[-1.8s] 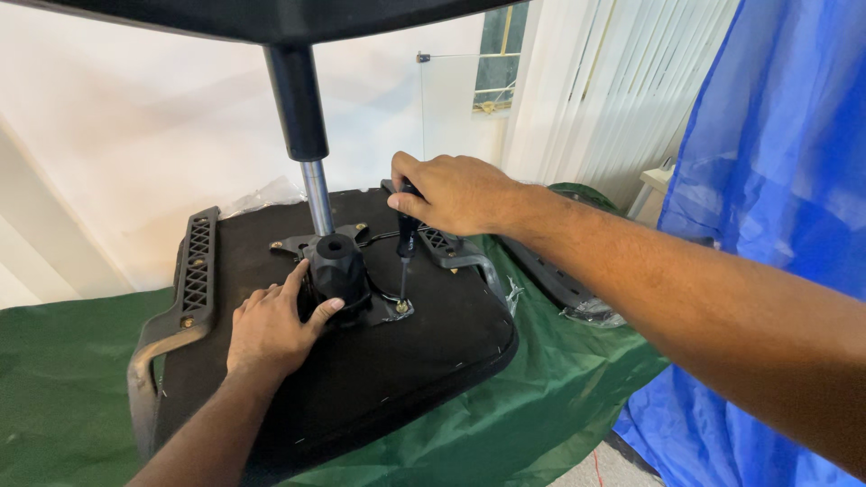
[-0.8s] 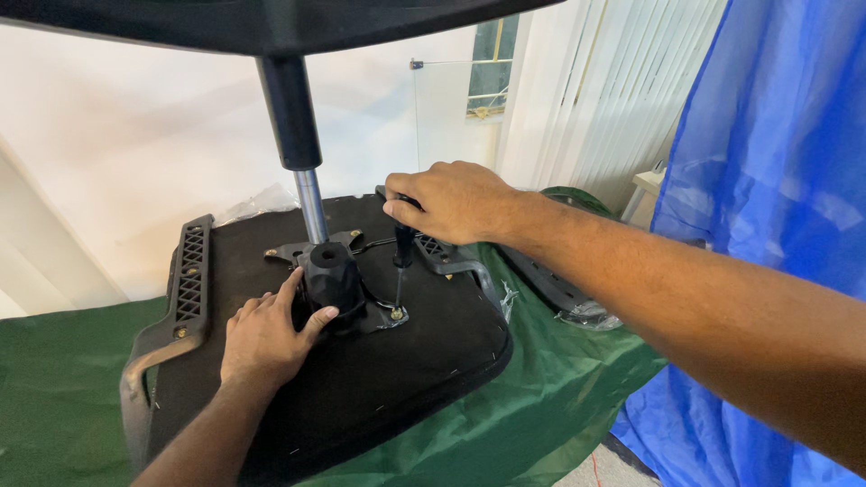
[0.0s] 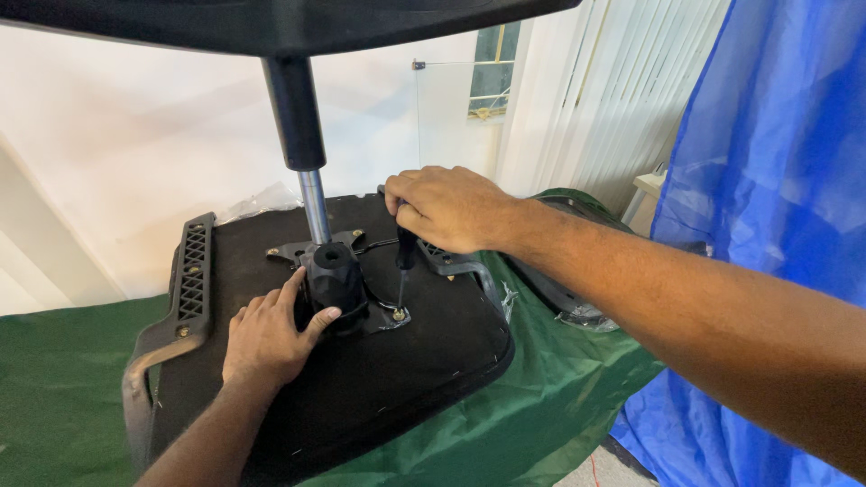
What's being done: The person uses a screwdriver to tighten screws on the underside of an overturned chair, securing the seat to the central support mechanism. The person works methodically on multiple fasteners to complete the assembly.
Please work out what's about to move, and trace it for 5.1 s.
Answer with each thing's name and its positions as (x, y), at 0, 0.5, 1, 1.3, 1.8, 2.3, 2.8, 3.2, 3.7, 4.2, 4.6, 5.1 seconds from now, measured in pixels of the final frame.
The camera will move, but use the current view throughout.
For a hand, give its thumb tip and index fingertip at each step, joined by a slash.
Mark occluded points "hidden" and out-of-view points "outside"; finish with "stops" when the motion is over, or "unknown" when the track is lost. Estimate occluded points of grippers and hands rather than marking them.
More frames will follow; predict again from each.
right hand: (397, 210)/(397, 210) (404, 210)/(404, 212) (391, 213)/(397, 211) (392, 218)/(400, 215) (396, 206)/(406, 199) (409, 217)/(417, 200) (406, 202)/(412, 198) (410, 201)/(409, 201) (391, 205)/(396, 208) (396, 201)/(407, 202) stops

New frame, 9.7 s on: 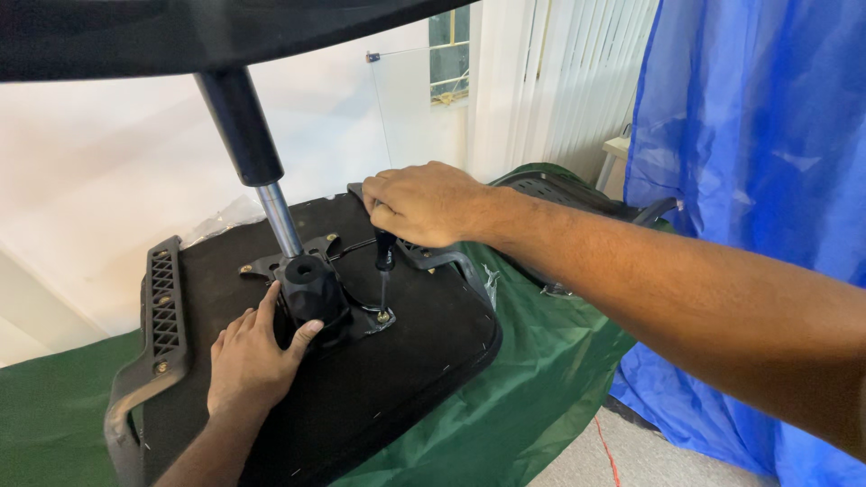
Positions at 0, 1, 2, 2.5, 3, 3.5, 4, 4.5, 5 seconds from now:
right hand: (377, 212)/(378, 214) (363, 213)/(367, 211) (361, 215)/(374, 214) (364, 218)/(369, 215) (373, 216)/(368, 210) (372, 216)/(367, 209) (362, 215)/(359, 219) (357, 216)/(361, 214) (354, 214)/(365, 213)

